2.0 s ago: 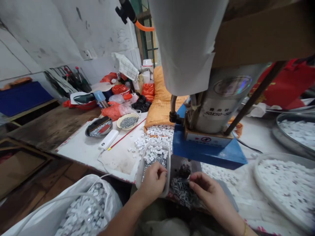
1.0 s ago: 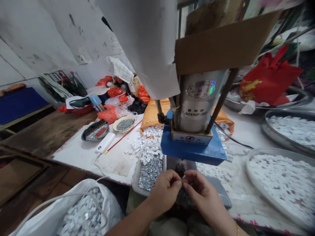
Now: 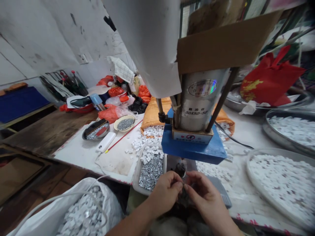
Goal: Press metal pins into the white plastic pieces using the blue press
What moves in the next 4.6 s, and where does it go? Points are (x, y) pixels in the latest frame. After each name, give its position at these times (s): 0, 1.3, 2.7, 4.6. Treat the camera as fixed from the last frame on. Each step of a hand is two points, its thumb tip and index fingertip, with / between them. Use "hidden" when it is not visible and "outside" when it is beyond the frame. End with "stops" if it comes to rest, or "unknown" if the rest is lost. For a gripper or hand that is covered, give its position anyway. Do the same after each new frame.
left hand: (179, 185)/(182, 186) (181, 194)/(188, 191) (161, 167)/(164, 169) (178, 167)/(183, 166)
right hand: (185, 184)/(187, 175) (185, 191)/(182, 178) (178, 177)/(175, 174) unknown

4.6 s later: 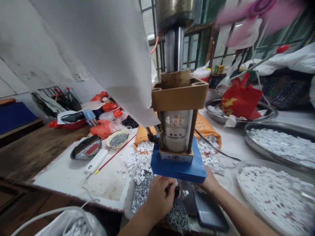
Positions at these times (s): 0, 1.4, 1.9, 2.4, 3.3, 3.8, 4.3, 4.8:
small metal pin: hidden hidden hidden hidden hidden (147, 191) (163, 191) (177, 201)
left hand: (171, 185)/(176, 184) (172, 185)/(178, 186) (170, 186)/(172, 188) (170, 178)/(174, 180) (150, 194)/(155, 191) (148, 192)/(151, 194) (162, 194)/(164, 192) (175, 203)/(178, 203)

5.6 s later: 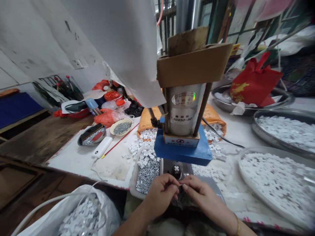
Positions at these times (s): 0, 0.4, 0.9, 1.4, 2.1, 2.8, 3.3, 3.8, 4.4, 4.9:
white plastic piece: hidden hidden hidden hidden hidden (185, 176) (182, 179) (179, 172) (176, 165) (178, 166)
small metal pin: (180, 186) (181, 185) (184, 186) (179, 183) (175, 182) hidden hidden hidden hidden hidden
left hand: (176, 187)/(179, 188) (179, 188)/(180, 188) (181, 187)/(185, 187) (175, 181)/(177, 186) (173, 179)/(173, 185) (179, 179)/(183, 184) (184, 185)/(179, 182) (181, 185)/(189, 182) (173, 166)/(177, 168) (175, 170)/(181, 171)
right hand: (181, 184)/(178, 192) (181, 184)/(178, 190) (184, 186)/(182, 191) (200, 160)/(197, 162) (195, 151)/(192, 151) (185, 177)/(184, 176) (183, 183)/(182, 182) (182, 181)/(182, 180) (178, 168)/(174, 166) (197, 181)/(193, 178)

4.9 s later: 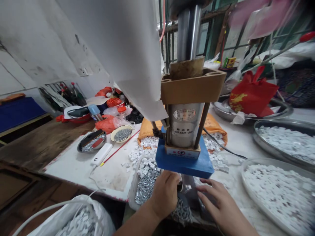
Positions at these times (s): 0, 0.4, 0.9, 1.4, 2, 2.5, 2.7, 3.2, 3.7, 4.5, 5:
white plastic piece: (179, 177) (179, 179) (183, 180) (182, 182) stops
white plastic piece: hidden hidden hidden hidden hidden hidden hidden hidden hidden (164, 178) (182, 195)
small metal pin: hidden hidden hidden hidden (156, 182) (182, 196) (181, 196) (170, 187) hidden hidden hidden
left hand: (176, 181)/(182, 183) (173, 182)/(177, 185) (168, 176)/(170, 178) (154, 188)/(156, 190) (156, 183)/(160, 181) (178, 196)/(183, 196) (178, 196)/(183, 197) (164, 184)/(169, 186) (158, 163)/(161, 165) (158, 174)/(162, 177) (178, 203)/(184, 195)
right hand: (198, 194)/(195, 191) (203, 203)/(206, 208) (177, 178)/(175, 178) (178, 180)/(178, 178) (182, 196)/(181, 201) (182, 197)/(182, 197) (182, 198)/(185, 198) (181, 197)/(182, 194) (182, 194)/(183, 195) (179, 193)/(176, 193) (184, 194)/(179, 193)

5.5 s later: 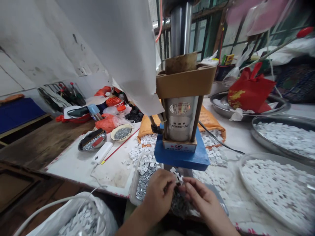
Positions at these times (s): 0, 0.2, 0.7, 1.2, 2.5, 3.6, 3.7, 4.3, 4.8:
white plastic piece: (177, 180) (175, 173) (178, 173) hidden hidden hidden hidden (182, 178) (182, 179)
left hand: (172, 183)/(178, 181) (170, 174)/(177, 174) (174, 171)/(178, 174) (174, 176)/(180, 176) (156, 171)/(160, 171) (156, 184)/(159, 187) (155, 185)/(159, 187) (157, 181)/(159, 183) (159, 183)/(162, 185)
right hand: (185, 183)/(181, 182) (185, 178)/(184, 177) (177, 175)/(175, 173) (198, 199)/(196, 192) (177, 169)/(176, 173) (174, 173)/(174, 177) (175, 175)/(175, 175) (181, 183)/(180, 174) (179, 187)/(180, 192)

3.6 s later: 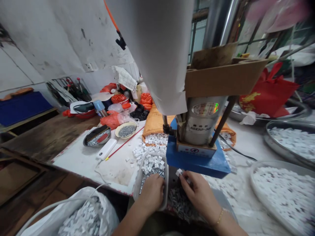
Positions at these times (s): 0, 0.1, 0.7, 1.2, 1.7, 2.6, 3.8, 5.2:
small metal pin: hidden hidden (164, 180) (169, 182) (171, 184) (172, 187) (174, 186) (187, 194)
left hand: (160, 185)/(164, 188) (160, 185)/(164, 188) (162, 182)/(165, 185) (164, 185)/(168, 187) (166, 187)/(170, 189) (166, 190)/(171, 193) (169, 187)/(176, 187) (183, 196)/(189, 196)
right hand: (181, 176)/(180, 179) (182, 178)/(181, 177) (188, 187)/(187, 177) (185, 190)/(185, 195) (190, 194)/(180, 192) (186, 188)/(189, 192) (185, 186)/(188, 195) (190, 195)/(192, 207)

